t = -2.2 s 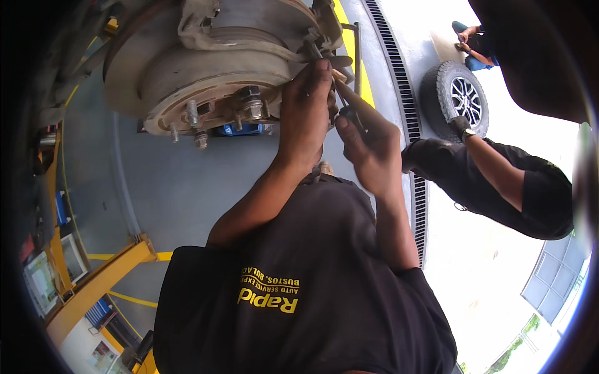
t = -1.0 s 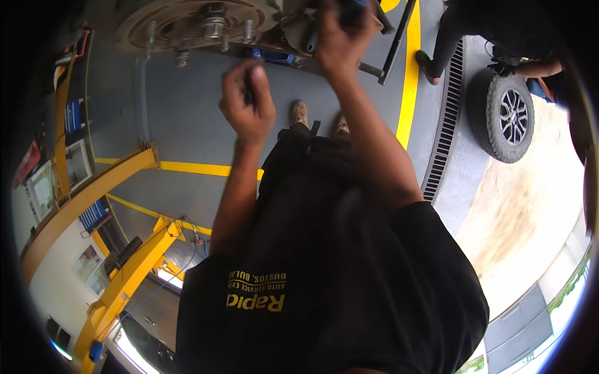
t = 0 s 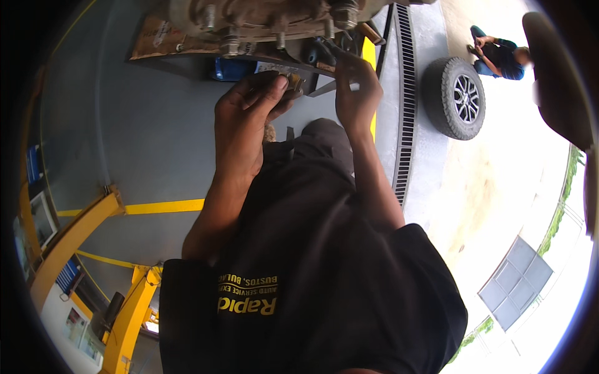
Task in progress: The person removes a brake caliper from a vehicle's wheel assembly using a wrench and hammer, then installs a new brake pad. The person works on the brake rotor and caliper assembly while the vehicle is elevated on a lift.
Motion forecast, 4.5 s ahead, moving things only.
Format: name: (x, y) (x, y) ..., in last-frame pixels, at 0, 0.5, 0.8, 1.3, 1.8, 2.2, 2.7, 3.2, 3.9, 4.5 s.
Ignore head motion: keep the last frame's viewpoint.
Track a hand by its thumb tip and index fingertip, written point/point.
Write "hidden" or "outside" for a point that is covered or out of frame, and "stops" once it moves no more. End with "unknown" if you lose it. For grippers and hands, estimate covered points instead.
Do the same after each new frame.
dark brake pad: (288, 84) (388, 54) outside outside outside outside outside outside outside outside
left hand: (280, 80)/(285, 77) (387, 52)/(374, 44) (410, 10)/outside (389, 4)/outside (400, 9)/outside (401, 10)/outside (396, 1)/outside outside outside (391, 10)/outside
right hand: (339, 66)/(343, 55) (398, 72)/(416, 53) (421, 16)/outside outside outside outside outside outside outside outside

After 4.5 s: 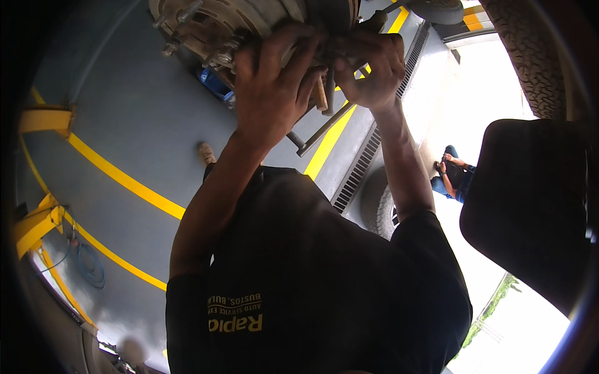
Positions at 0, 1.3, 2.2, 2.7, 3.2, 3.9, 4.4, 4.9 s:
screwdriver with dark blue handle: hidden hidden (302, 87) (498, 109) outside outside outside outside
left hand: (321, 70)/(320, 43) (328, 66)/(321, 43) (326, 63)/(322, 43) (346, 79)/(352, 48) (347, 72)/(355, 38) (299, 55)/(314, 15) (287, 51)/(287, 21) (255, 62)/(256, 32)
right hand: (333, 55)/(343, 44) (343, 56)/(346, 35) (282, 109)/(283, 93) (528, 80)/(546, 82) unknown

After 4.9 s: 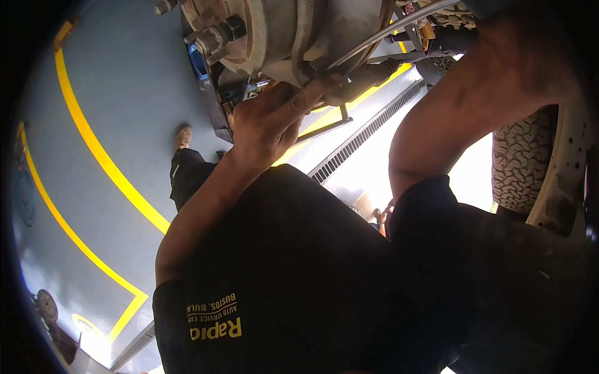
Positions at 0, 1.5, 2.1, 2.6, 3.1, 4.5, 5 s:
screwdriver with dark blue handle: (421, 13) (513, 86) (505, 76) hidden hidden (570, 148) (569, 142)
left hand: (302, 95)/(334, 76) (349, 115)/(375, 91) (342, 123)/(366, 90) (497, 150)/(514, 87) (548, 176)/(535, 96) unknown

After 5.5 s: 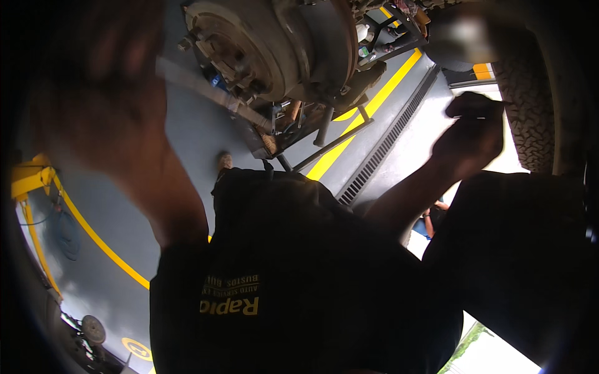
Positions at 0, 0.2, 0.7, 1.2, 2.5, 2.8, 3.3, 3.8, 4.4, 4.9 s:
screwdriver with dark blue handle: (173, 73) (241, 178) (294, 191) (439, 128) (325, 107) hidden hidden hidden hidden hidden
dark brake pad: (473, 107) (339, 154) (312, 199) hidden hidden hidden hidden hidden hidden hidden
black hammer: (325, 122) (325, 122) (325, 122) (325, 122) (325, 122) (325, 122) (344, 98) (399, 155) (369, 120) (358, 129)
right hand: (497, 107)/(460, 94) (329, 177)/(326, 159) (294, 208)/(299, 179) (408, 105)/(413, 94) (323, 104)/(334, 105) (292, 117)/(303, 109) (320, 96)/(330, 95) (379, 164)/(382, 162) (380, 162)/(369, 143) (372, 162)/(362, 145)

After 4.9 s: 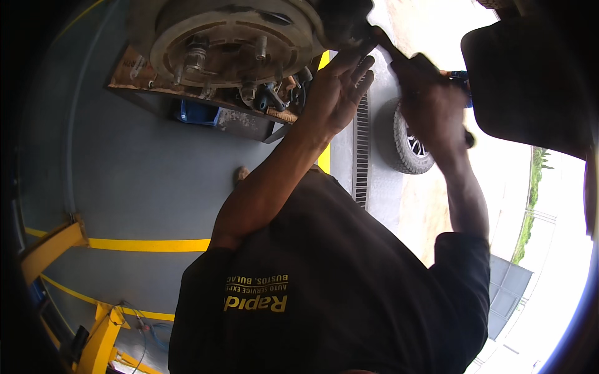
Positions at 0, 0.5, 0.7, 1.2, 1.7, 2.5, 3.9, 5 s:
black hammer: (393, 51) (433, 39) (401, 49) (402, 57) (384, 68) (429, 60) (426, 68) (412, 73)
left hand: (352, 54)/(358, 42) (350, 56)/(358, 41) (350, 56)/(357, 43) (346, 58)/(352, 42) (319, 68)/(333, 54) (324, 74)/(327, 52) (319, 80)/(329, 61) unknown
right hand: (415, 71)/(399, 62) (417, 65)/(429, 37) (387, 74)/(396, 57) (384, 77)/(395, 66) (369, 80)/(372, 69) (378, 83)/(394, 53) (359, 88)/(370, 57) (368, 71)/(384, 46)

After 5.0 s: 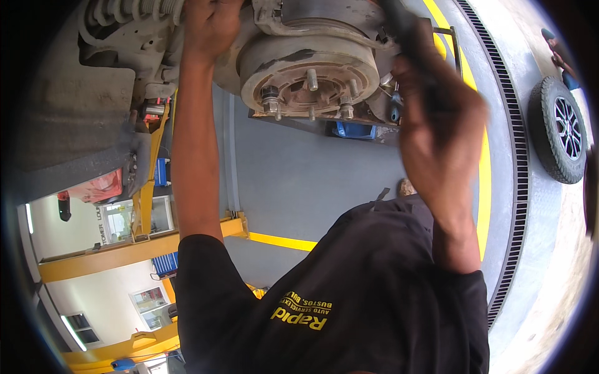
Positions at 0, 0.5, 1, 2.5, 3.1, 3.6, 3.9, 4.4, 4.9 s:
black hammer: (412, 42) (355, 34) (393, 49) (459, 60) (383, 47) (523, 110) (458, 56) (436, 55) (449, 63)
left hand: outside outside outside outside outside outside (252, 13)/outside (244, 28)/(236, 13) (378, 161)/(382, 157)
right hand: (408, 61)/(417, 23) (380, 73)/(381, 37) (378, 80)/(376, 45) (414, 55)/(426, 21) (382, 65)/(387, 29) (511, 106)/(510, 86) (466, 93)/(473, 54) (452, 85)/(451, 54) (453, 77)/(450, 58)

